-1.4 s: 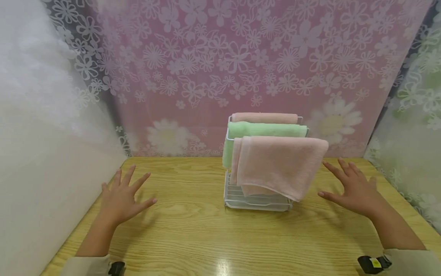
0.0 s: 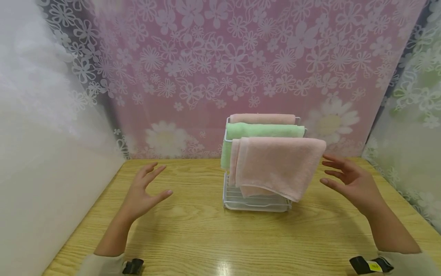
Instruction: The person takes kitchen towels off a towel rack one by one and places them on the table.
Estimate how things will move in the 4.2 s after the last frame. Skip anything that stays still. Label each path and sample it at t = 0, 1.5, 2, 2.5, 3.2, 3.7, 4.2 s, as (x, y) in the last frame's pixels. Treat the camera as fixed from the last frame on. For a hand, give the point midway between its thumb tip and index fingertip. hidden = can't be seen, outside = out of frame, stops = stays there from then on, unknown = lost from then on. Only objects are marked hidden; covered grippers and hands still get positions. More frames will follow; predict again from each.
left hand: (174, 178) (204, 163) (218, 158) (232, 149) (254, 146) (272, 145) (281, 144)
right hand: (327, 168) (320, 159) (319, 156) (317, 154) stops

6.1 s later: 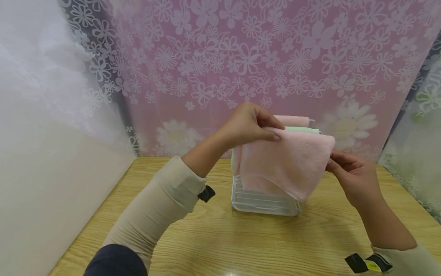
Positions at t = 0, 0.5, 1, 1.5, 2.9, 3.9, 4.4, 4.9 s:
pink towel: (283, 162) (279, 160) (275, 161) (271, 159) (255, 159) (241, 158) (225, 156) (223, 157)
left hand: (286, 134) (281, 132) (273, 133) (269, 131) (241, 135) (221, 138) (207, 141) (206, 147)

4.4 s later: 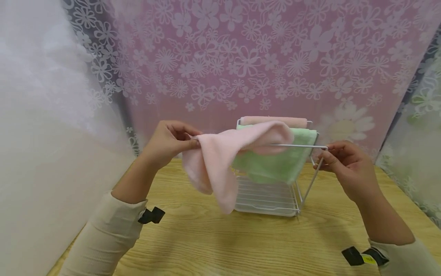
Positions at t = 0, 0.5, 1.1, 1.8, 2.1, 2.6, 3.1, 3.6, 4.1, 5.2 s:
pink towel: (225, 156) (223, 157) (218, 158) (214, 156) (197, 167) (184, 171) (188, 175) (197, 181) (201, 180) (206, 177)
left hand: (207, 141) (206, 147) (200, 149) (192, 151) (182, 150) (178, 151) (187, 154) (198, 160) (205, 160) (208, 152)

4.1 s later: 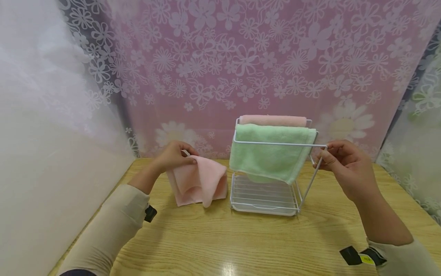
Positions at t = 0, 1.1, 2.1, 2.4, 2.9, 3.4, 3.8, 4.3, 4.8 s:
pink towel: (198, 180) (207, 175) (205, 179) stops
left hand: (203, 159) (207, 152) (211, 153) (215, 154) (220, 151) (230, 145) (235, 134) (242, 128) (247, 128)

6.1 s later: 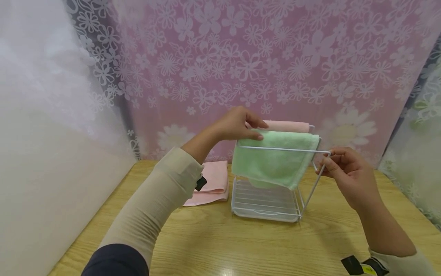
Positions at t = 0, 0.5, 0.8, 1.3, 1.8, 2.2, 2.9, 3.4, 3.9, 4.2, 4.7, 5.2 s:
left hand: (270, 134) (274, 135) (275, 137) (276, 138) (276, 137) (279, 129) (278, 132) (272, 136) (275, 136) (275, 135) (276, 126) (277, 125)

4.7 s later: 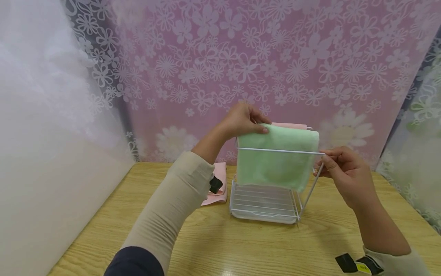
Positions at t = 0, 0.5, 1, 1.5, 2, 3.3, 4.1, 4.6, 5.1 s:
light green towel: (276, 156) (276, 155) (277, 155) (278, 156) (277, 157) (275, 149) (264, 141) (248, 140) (230, 145)
left hand: (273, 128) (275, 127) (275, 128) (276, 132) (272, 137) (260, 138) (236, 133) (217, 130) (198, 128)

